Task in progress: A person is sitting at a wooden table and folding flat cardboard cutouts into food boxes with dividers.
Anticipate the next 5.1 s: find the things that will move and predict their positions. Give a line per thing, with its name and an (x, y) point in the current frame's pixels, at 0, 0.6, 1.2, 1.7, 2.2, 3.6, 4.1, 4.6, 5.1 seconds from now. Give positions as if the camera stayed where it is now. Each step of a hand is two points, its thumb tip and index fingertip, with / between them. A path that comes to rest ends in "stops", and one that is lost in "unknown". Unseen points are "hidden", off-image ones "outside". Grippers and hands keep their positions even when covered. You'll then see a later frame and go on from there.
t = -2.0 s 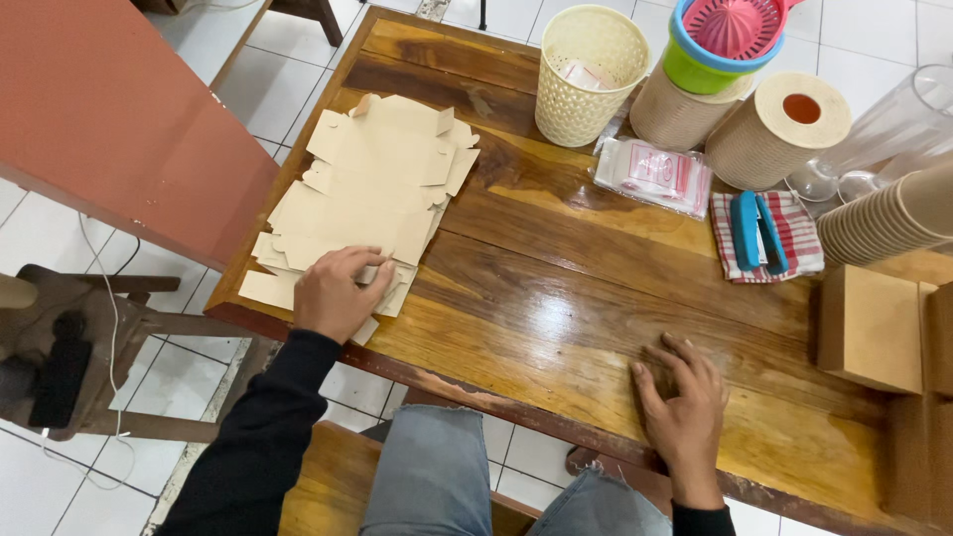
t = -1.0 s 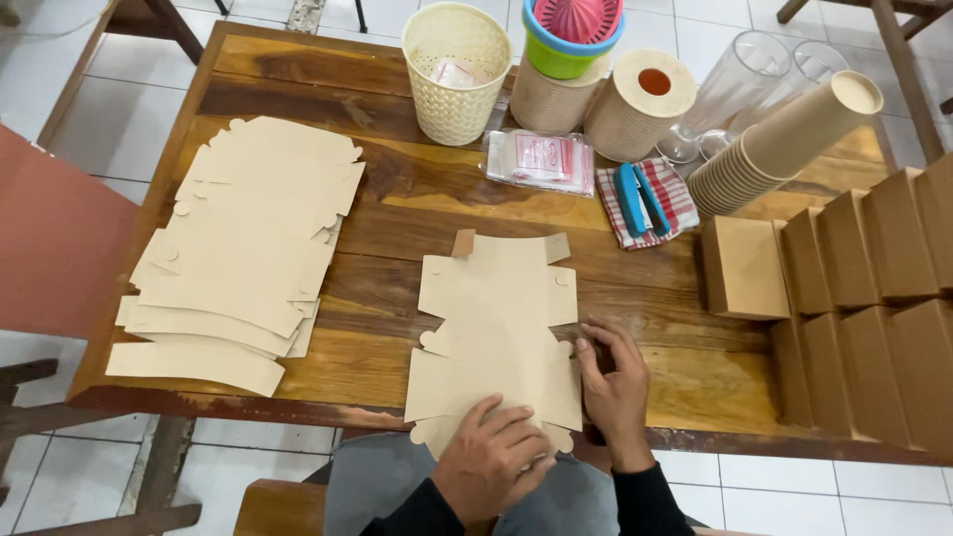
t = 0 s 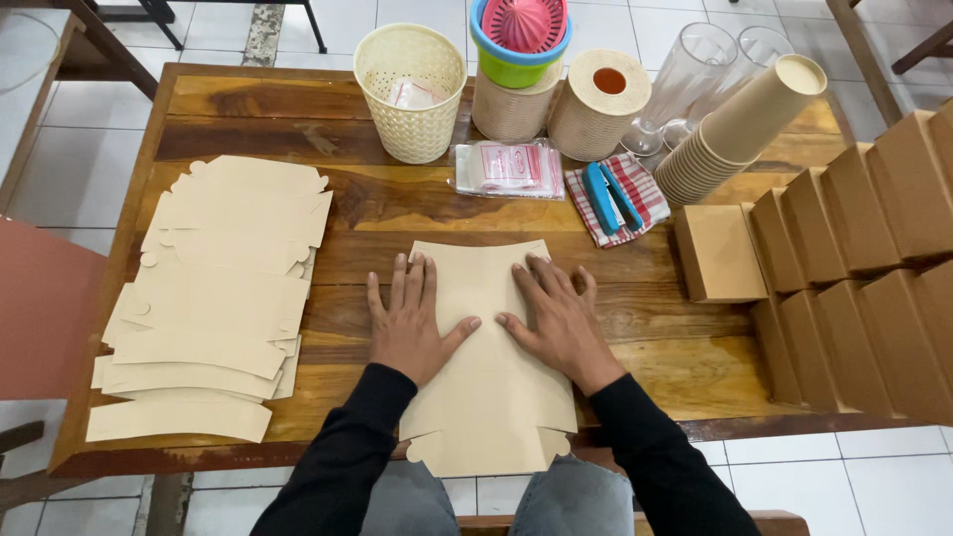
left hand: (481, 319)/(432, 267) (477, 319)/(430, 267) (475, 311)/(432, 263) (438, 275)/(454, 238) (435, 280)/(442, 278) (466, 317)/(461, 276) (493, 314)/(467, 271) (491, 317)/(452, 272) (503, 320)/(469, 271)
right hand: (498, 316)/(512, 268) (499, 322)/(516, 269) (489, 323)/(519, 266) (517, 288)/(498, 241) (518, 283)/(513, 276) (466, 271)/(504, 278) (517, 272)/(549, 275) (526, 270)/(552, 271) (479, 270)/(501, 271)

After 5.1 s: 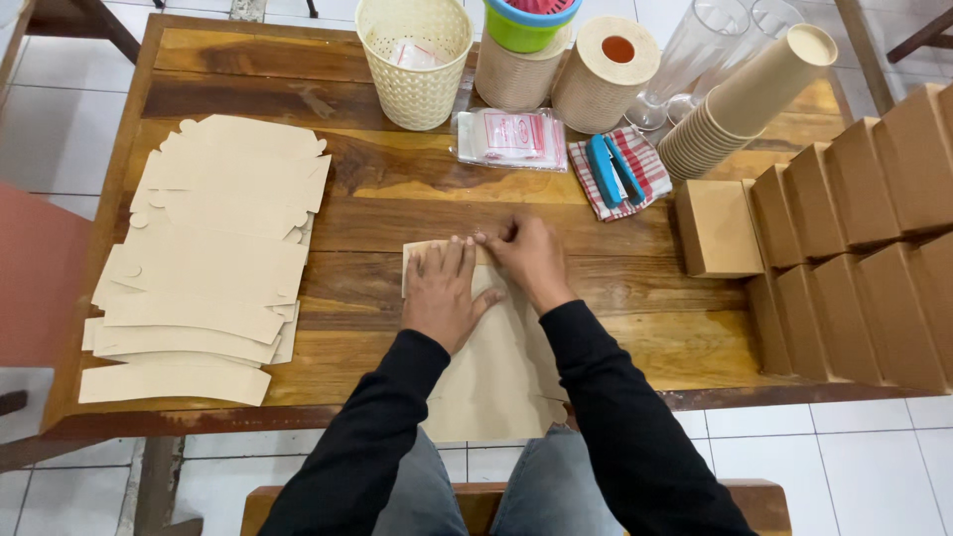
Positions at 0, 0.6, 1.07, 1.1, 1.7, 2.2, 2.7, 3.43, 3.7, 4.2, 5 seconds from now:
flat kraft cardboard box cutout: (488, 338) (487, 337) (486, 337) (487, 337) (487, 332) (484, 324) (485, 318) (484, 330) (484, 335) stops
left hand: (504, 291)/(471, 242) (492, 296)/(454, 243) (488, 288)/(440, 227) (488, 288)/(440, 227) (488, 352)/(468, 299) (491, 373)/(476, 324) (498, 354)/(479, 306) (456, 347)/(447, 348) (467, 309)/(457, 285) (454, 294)/(456, 285) (456, 275)/(448, 266)
right hand: (481, 240)/(503, 243) (529, 243)/(550, 243) (530, 243)/(550, 242) (531, 242)/(551, 242) (521, 224)/(541, 222) (481, 236)/(486, 211) (509, 249)/(512, 234) (500, 375)/(486, 325) (491, 372)/(486, 326) (492, 359)/(480, 332) (472, 281)/(497, 279)

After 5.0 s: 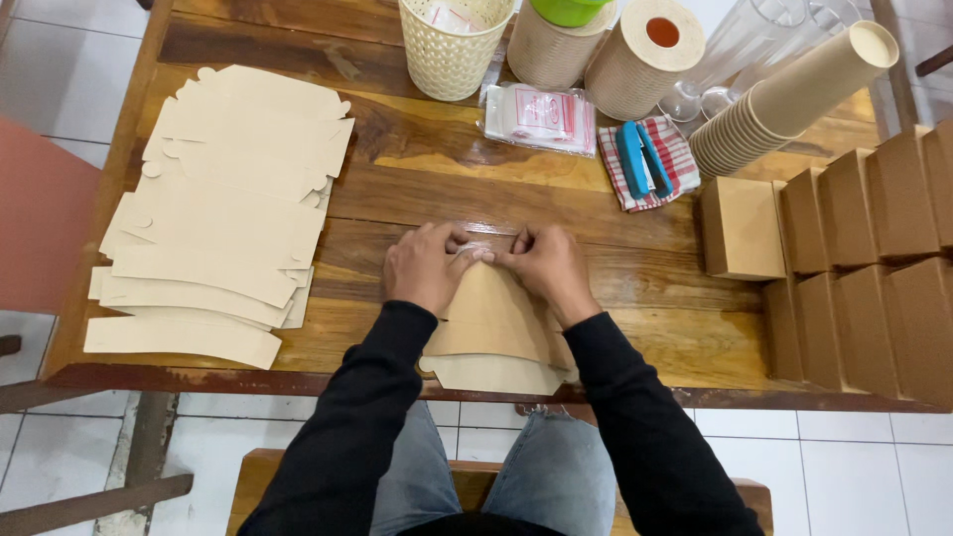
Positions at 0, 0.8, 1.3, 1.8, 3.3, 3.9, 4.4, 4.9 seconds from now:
flat kraft cardboard box cutout: (493, 319) (500, 320) (499, 316) (497, 319) (500, 317) (499, 288) (502, 290) (512, 311)
left hand: (474, 253)/(466, 243) (468, 259)/(453, 250) (471, 254)/(457, 243) (485, 257)/(452, 242) (427, 251)/(443, 229) (432, 262)/(409, 226) (511, 352)/(502, 309) (478, 354)/(487, 318)
right hand: (490, 261)/(516, 261) (549, 268)/(572, 266) (522, 263)/(538, 252) (503, 258)/(528, 255) (517, 372)/(533, 269) (517, 240)/(521, 199) (558, 228)/(534, 203) (570, 354)/(534, 322)

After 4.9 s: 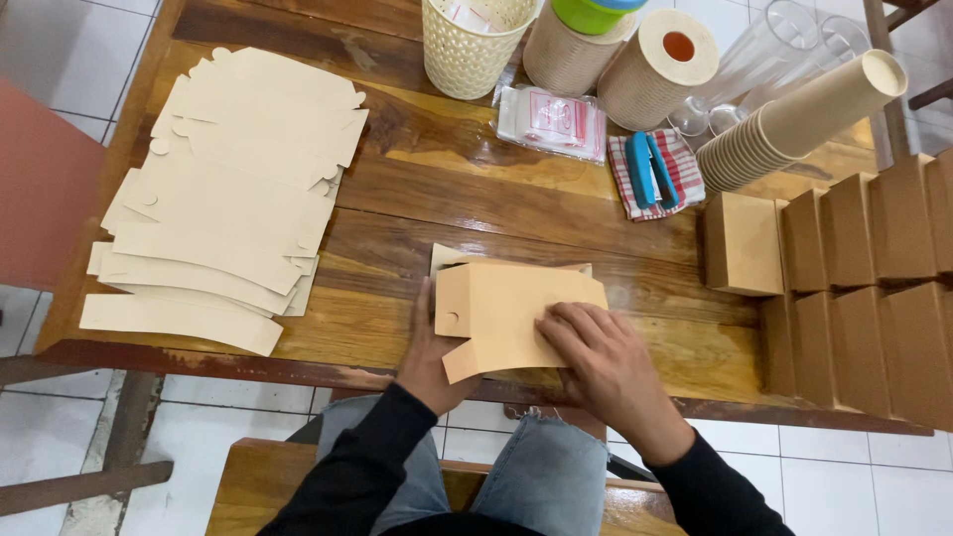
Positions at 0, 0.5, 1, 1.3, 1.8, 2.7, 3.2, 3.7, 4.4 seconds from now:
flat kraft cardboard box cutout: (515, 313) (512, 328) stops
left hand: (477, 354)/(489, 319) (488, 277)/(482, 257) (491, 296)/(488, 271) (491, 278)/(484, 271) (485, 266)/(470, 249) (501, 262)/(470, 238) (494, 269)/(470, 238) (467, 263)/(452, 237) (427, 263)/(447, 248)
right hand: (571, 359)/(537, 325) (542, 378)/(524, 352) (513, 293)/(519, 274) (508, 277)/(520, 274) (516, 267)/(539, 263) (520, 268)/(553, 268) (516, 268)/(557, 266) (546, 271)/(564, 260) (528, 389)/(542, 297)

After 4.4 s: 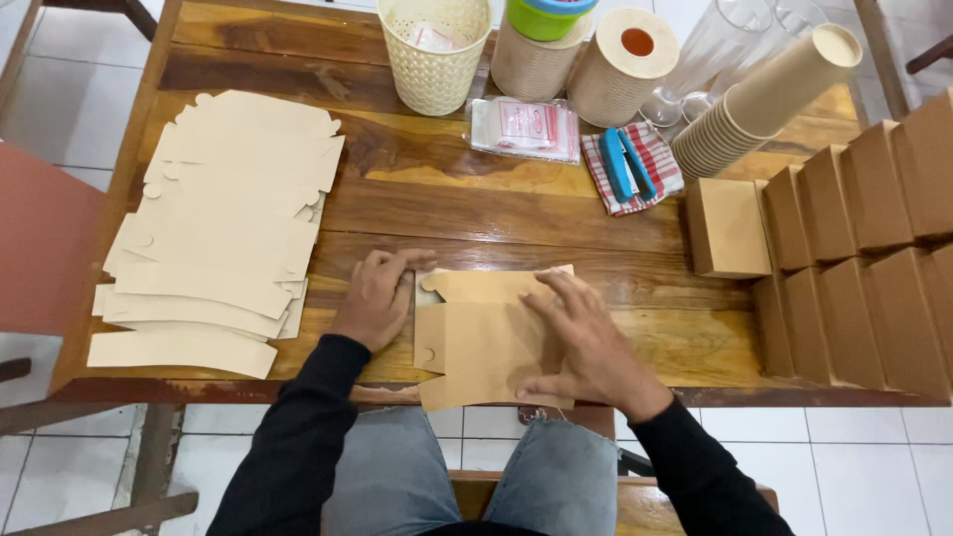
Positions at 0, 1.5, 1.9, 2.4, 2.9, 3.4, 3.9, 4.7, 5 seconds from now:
flat kraft cardboard box cutout: (494, 333) (495, 272) (497, 276) (504, 351) (511, 379) (506, 393) (496, 398) stops
left hand: (411, 274)/(430, 258) (466, 336)/(475, 315) (520, 377)/(508, 331) (525, 361)/(508, 331) (496, 372)/(491, 340) (412, 355)/(415, 337) (496, 344)/(489, 314) (482, 305)/(465, 261) (482, 308)/(458, 266)
right hand: (518, 389)/(524, 297) (520, 225)/(512, 180) (560, 238)/(546, 211) (563, 405)/(546, 357) (565, 440)/(530, 406) (580, 480)/(537, 429) outside/(511, 451) (490, 306)/(517, 308) (514, 309)/(540, 305)

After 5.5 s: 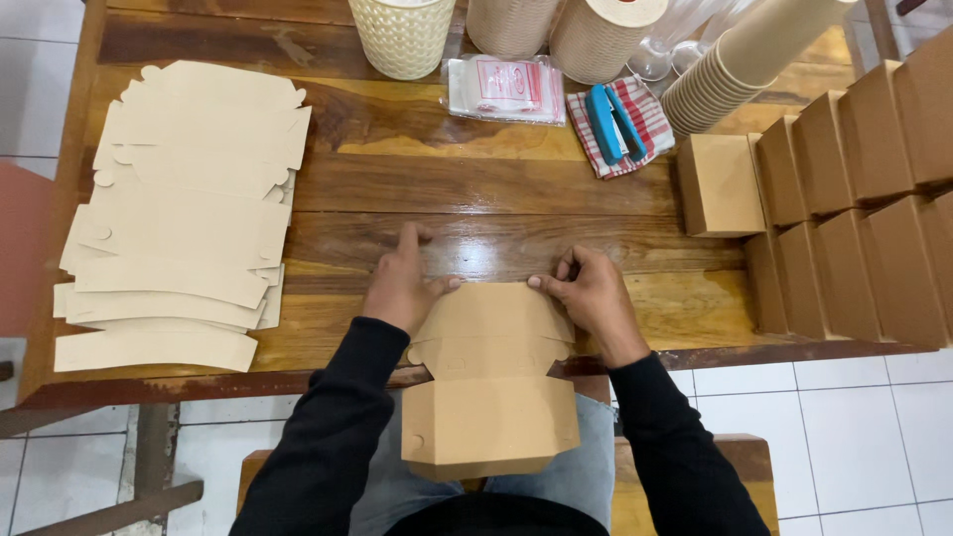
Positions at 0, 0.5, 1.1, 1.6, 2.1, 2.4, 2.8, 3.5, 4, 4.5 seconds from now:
flat kraft cardboard box cutout: (488, 375) (491, 374) (493, 374) (538, 322) (485, 274) (499, 286) (527, 296) stops
left hand: (460, 279)/(433, 236) (457, 283)/(441, 256) (446, 280)/(448, 273) (443, 271)/(462, 285) (497, 344)/(504, 322) (514, 366)/(511, 344) (493, 385)/(471, 391) (435, 272)/(421, 219) (421, 249)/(420, 233) (429, 270)/(425, 260)
right hand: (532, 283)/(558, 278) (582, 330)/(599, 317) (575, 421)/(576, 397) (619, 266)/(630, 262) (519, 186)/(517, 178) (479, 280)/(499, 236) (497, 330)/(510, 262) (489, 275)/(491, 245) (435, 240)/(434, 233) (448, 226)/(443, 228)

